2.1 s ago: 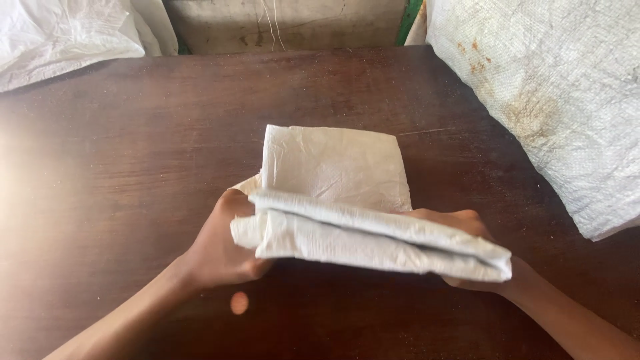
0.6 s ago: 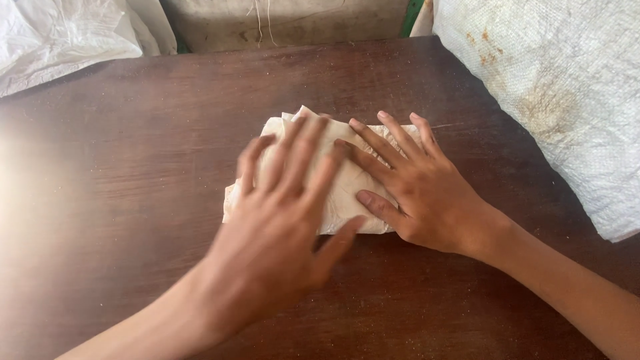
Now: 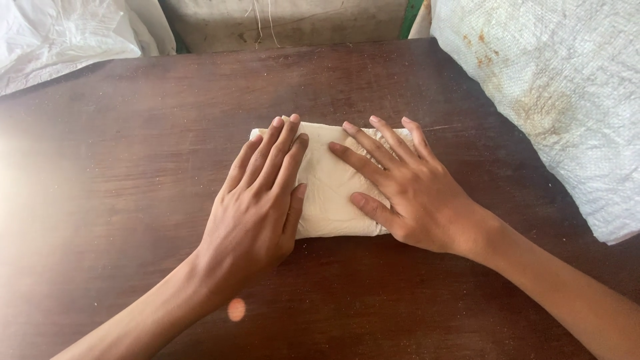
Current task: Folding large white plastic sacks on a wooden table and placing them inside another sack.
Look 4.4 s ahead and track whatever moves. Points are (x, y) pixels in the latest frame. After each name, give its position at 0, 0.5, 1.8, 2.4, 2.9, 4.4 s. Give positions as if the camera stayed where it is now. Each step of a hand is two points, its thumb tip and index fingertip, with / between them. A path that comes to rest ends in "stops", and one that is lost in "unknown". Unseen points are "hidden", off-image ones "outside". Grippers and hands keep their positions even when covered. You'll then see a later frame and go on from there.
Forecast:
folded plain white sack: (332, 180) (328, 182) (341, 200) (340, 201) (342, 206) (391, 172)
left hand: (301, 184)/(298, 132) (295, 182)/(290, 138) (369, 197)/(353, 145) (352, 191)/(362, 141) (354, 193)/(368, 145) (361, 190)/(341, 44)
right hand: (350, 203)/(333, 145) (352, 195)/(337, 142) (371, 220)/(380, 147) (369, 216)/(397, 154) (376, 215)/(408, 164) (416, 211)/(411, 168)

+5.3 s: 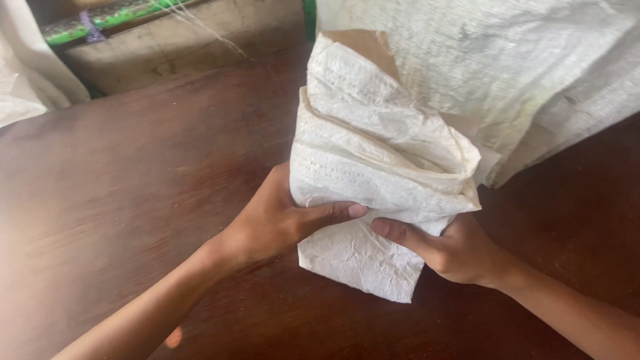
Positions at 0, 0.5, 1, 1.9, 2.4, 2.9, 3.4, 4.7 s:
folded plain white sack: (380, 175) (551, 222) (612, 184) (590, 115) (584, 135) (616, 120) (607, 151) (493, 156)
large stained woven sack: (490, 65) (490, 65) (460, 75) (420, 62) (435, 83) (430, 82) (426, 58) (410, 38)
left hand: (355, 217)/(358, 178) (475, 110)/(450, 112) (456, 123)/(440, 135) (435, 124)/(414, 152) (429, 143)/(418, 163) (429, 132)/(409, 160) (451, 123)/(470, 119) (424, 95)/(420, 81)
right hand: (382, 234)/(377, 205) (489, 307)/(482, 284) (605, 220)/outside (476, 119)/(495, 101) (482, 116)/(473, 109) (552, 112)/(581, 80) (561, 178)/(560, 151) (474, 181)/(464, 166)

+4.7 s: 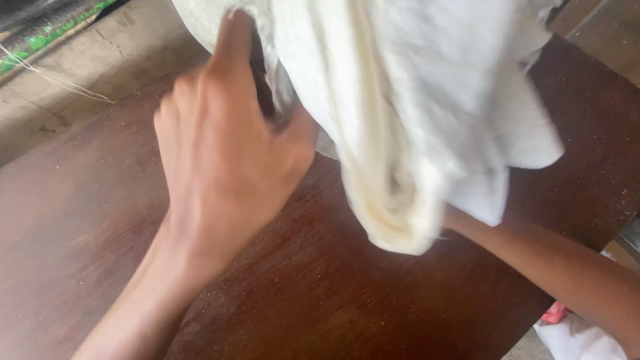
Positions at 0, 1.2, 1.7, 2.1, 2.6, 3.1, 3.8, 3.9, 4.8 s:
folded plain white sack: (420, 110) (339, 65) (369, 83) (360, 49) hidden hidden hidden hidden hidden
large stained woven sack: (235, 20) (246, 37) (248, 36) (253, 32) (319, 37) (308, 38) (353, 20) (352, 24) (335, 27)
left hand: (276, 75)/(267, 62) (257, 86)/(269, 116) (266, 94)/(275, 119) (252, 92)/(272, 95) (265, 106)/(285, 105) (263, 88)/(288, 83) (325, 97)/(332, 88) (327, 96)/(337, 87) (356, 159)/(358, 119)
right hand: (408, 140)/(399, 127) (333, 149)/(322, 133) (439, 188)/(381, 57) (315, 104)/(325, 70) (270, 60)/(281, 21) (335, 93)/(334, 43) (337, 63)/(340, 51) (346, 55)/(348, 50) outside

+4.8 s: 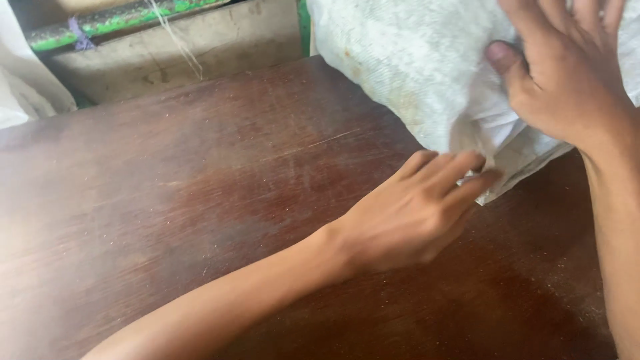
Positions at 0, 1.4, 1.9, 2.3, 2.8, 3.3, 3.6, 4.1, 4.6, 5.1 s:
large stained woven sack: (460, 75) hidden hidden hidden (365, 76) stops
white sack with black gear logo: (15, 108) hidden outside outside (3, 227) (70, 271) (103, 277) (124, 286) stops
right hand: (490, 49)/outside (25, 160)/outside outside/(7, 129) (27, 103)/(26, 100) (237, 103)/(220, 92) (320, 107)/(296, 98) (288, 151)/(275, 120) (275, 333)/(259, 257) outside/(275, 342) (313, 347)/(283, 359)

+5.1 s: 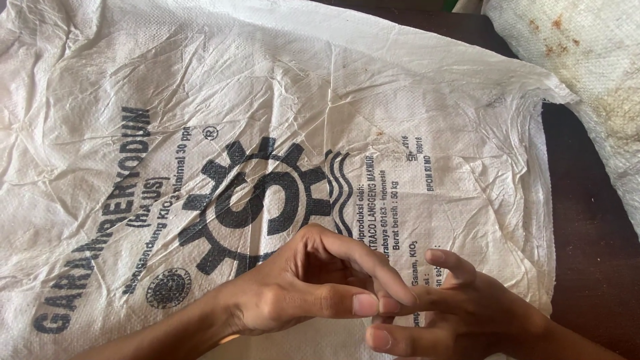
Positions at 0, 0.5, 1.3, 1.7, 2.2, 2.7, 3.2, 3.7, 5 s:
white sack with black gear logo: (250, 198) (250, 198) (250, 198) (250, 198) (242, 182) (241, 182) (243, 174) (241, 168) (252, 169)
left hand: (371, 306)/(396, 297) (380, 312)/(387, 310) (375, 255)/(383, 253) (320, 169)/(300, 122) (314, 173)/(301, 109) (314, 158)/(303, 92) (315, 82)/(299, 17) (325, 98)/(309, 33) (334, 180)/(331, 113)
right hand: (395, 336)/(379, 341) (401, 350)/(371, 335) outside/(361, 343) (429, 134)/(428, 89) (401, 49)/(412, 8) (365, 86)/(361, 35) (373, 84)/(374, 30) (389, 125)/(384, 69) (501, 137)/(557, 194)

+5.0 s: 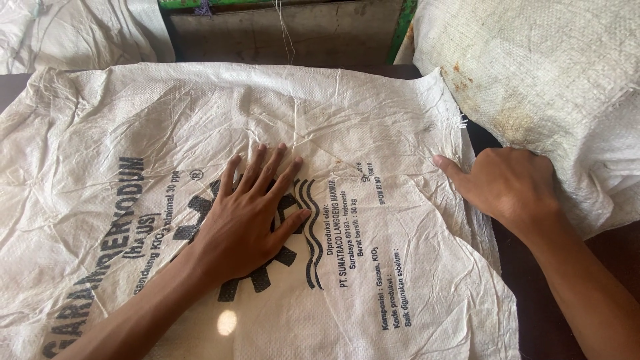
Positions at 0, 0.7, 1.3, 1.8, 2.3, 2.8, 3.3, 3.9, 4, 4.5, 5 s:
white sack with black gear logo: (235, 215) (230, 216) (247, 224) (239, 232) (232, 229) (222, 221) (226, 224) (270, 223) (299, 218) (285, 222) (272, 218)
left hand: (307, 216)/(298, 160) (307, 216)/(296, 159) (328, 208)/(308, 155) (253, 112)/(289, 143) (249, 144)/(245, 144) (208, 148)/(226, 149) (219, 153)/(231, 151) (287, 140)/(283, 146) (321, 128)/(319, 133) (302, 128)/(289, 134) (202, 136)/(202, 131)
right hand: (440, 163)/(491, 205) (436, 181)/(468, 150) (385, 158)/(367, 115) (276, 174)/(264, 143) (381, 168)/(375, 157) (305, 172)/(325, 136) (305, 175)/(303, 174) (387, 116)/(367, 127) (418, 120)/(409, 121) (385, 141)/(401, 83) (356, 198)/(350, 149)

